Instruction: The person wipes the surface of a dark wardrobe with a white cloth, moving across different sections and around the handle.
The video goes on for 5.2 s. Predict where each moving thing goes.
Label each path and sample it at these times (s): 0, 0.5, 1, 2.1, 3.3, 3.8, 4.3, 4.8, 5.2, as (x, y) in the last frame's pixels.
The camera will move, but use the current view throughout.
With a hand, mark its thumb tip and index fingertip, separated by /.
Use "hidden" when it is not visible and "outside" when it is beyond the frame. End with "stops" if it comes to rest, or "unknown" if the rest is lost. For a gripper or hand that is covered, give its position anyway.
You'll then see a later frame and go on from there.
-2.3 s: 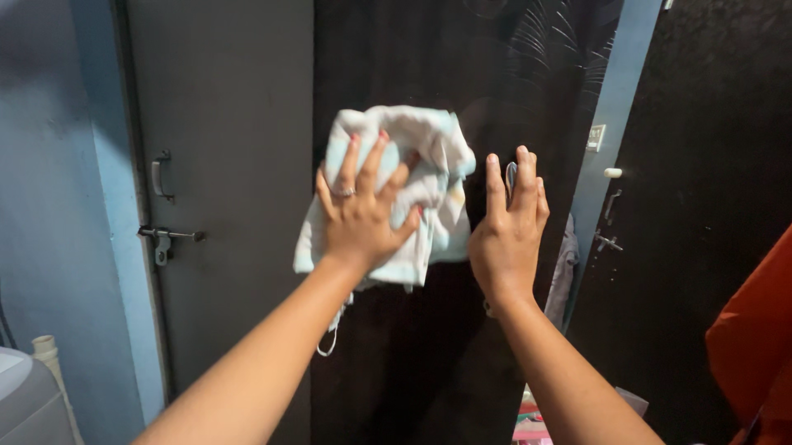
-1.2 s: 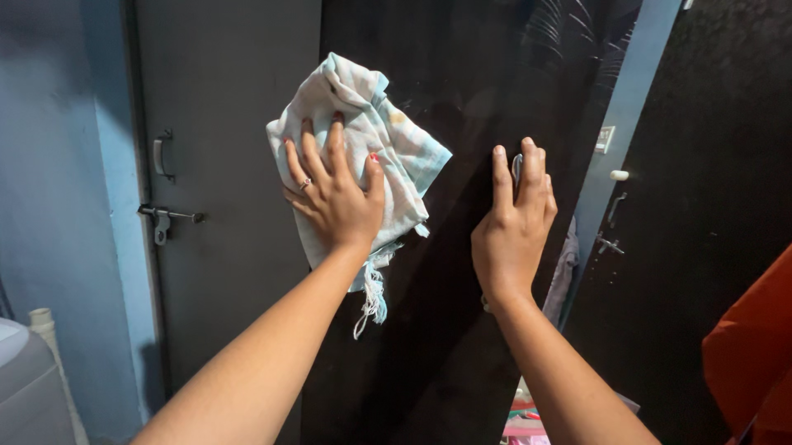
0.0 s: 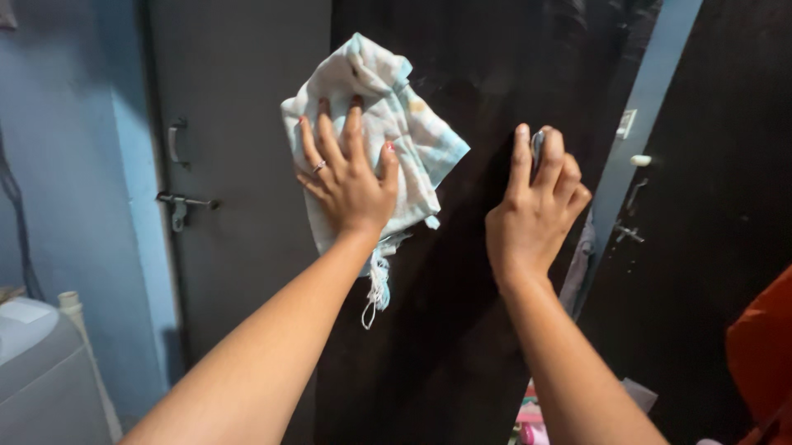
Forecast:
white and light blue cloth: (371, 146) (386, 155) (407, 158) (414, 161) (387, 200) (389, 202) (401, 250) (418, 165) (417, 230)
left hand: (387, 147)/(355, 109) (407, 164)/(396, 115) (428, 182)/(437, 132) (438, 191)/(458, 143) (410, 223)/(419, 180) (408, 216)/(396, 178) (424, 276)/(437, 240) (446, 177)/(433, 143) (450, 247)/(458, 205)

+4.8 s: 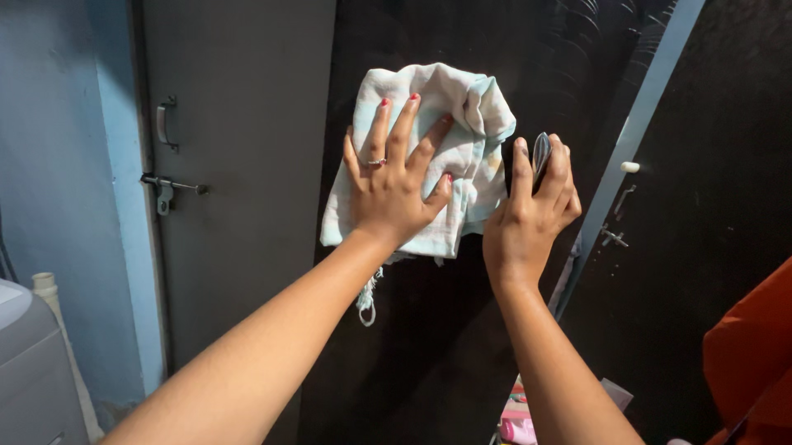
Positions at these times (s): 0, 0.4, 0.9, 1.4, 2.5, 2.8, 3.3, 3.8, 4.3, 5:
white and light blue cloth: (418, 163) (415, 228) (402, 280) (391, 313) (423, 159) (425, 151) (401, 243) (392, 302) (377, 341) (396, 319)
left hand: (446, 176)/(434, 141) (448, 246)/(457, 205) (429, 304)/(441, 263) (414, 335)/(422, 300) (469, 140)/(438, 112) (472, 119)/(436, 101) (450, 233)/(414, 210) (428, 288)/(396, 273) (407, 342)/(382, 318) (405, 323)/(398, 289)
right hand: (520, 198)/(521, 144) (519, 200)/(521, 148) (524, 203)/(522, 149) (526, 204)/(524, 150) (523, 201)/(524, 149) (525, 203)/(522, 149) (524, 213)/(519, 153) (524, 214)/(518, 158) (527, 219)/(521, 161) (518, 219)/(526, 171)

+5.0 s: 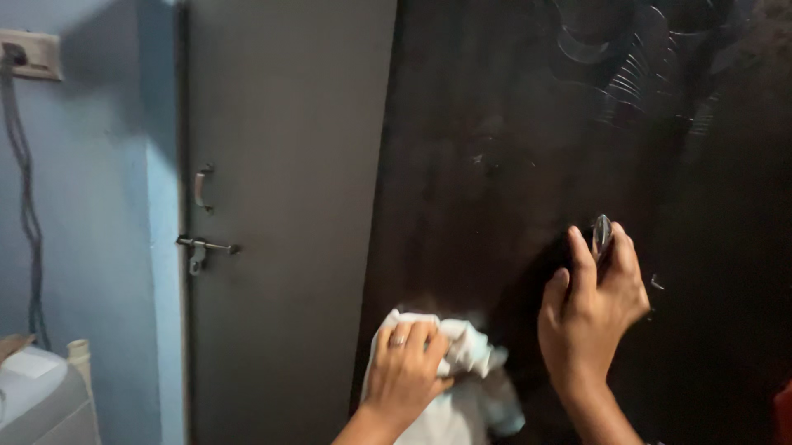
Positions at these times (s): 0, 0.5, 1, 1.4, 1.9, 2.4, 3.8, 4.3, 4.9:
white and light blue cloth: (439, 377) (492, 344) (479, 286) (451, 327) (424, 411) (439, 351) (508, 285) (494, 313) (408, 366)
left hand: (448, 381)/(441, 345) (478, 300)/(454, 300) (390, 247)/(366, 204) (378, 258)/(373, 222) (372, 275)/(368, 239) (371, 276)/(371, 244) (370, 280)/(365, 250) (369, 281)/(364, 252) (367, 281)/(371, 247)
right hand: (566, 277)/(574, 231) (412, 383)/(481, 337) (423, 279)/(487, 229) (401, 329)/(423, 279) (368, 419)/(366, 394) (391, 407)/(371, 343) (460, 264)/(524, 237) (456, 297)/(520, 269) (356, 372)/(384, 325)

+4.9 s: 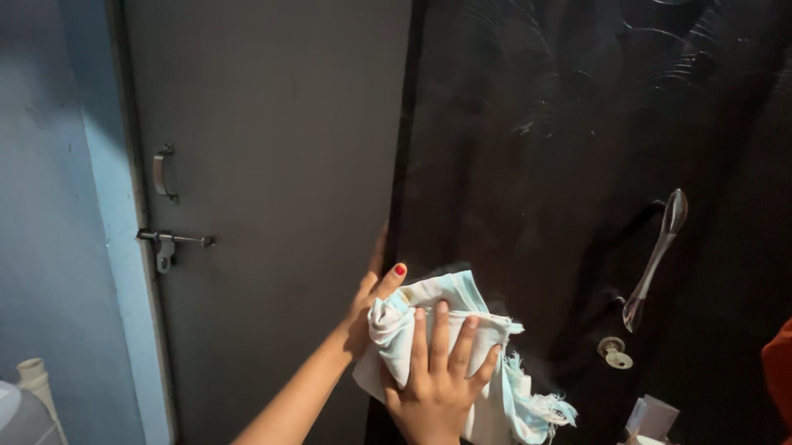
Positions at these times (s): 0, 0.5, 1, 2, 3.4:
white and light blue cloth: (452, 352) (512, 378) (599, 399) (661, 348) (623, 385)
left hand: (400, 263)/(392, 222) (398, 266)/(379, 229) (401, 267)/(379, 233) (404, 268)/(379, 236) (405, 268)/(387, 277)
right hand: (388, 362)/(422, 311) (452, 410)/(464, 344) outside/(538, 381) (657, 396)/(625, 346) (607, 407)/(630, 365)

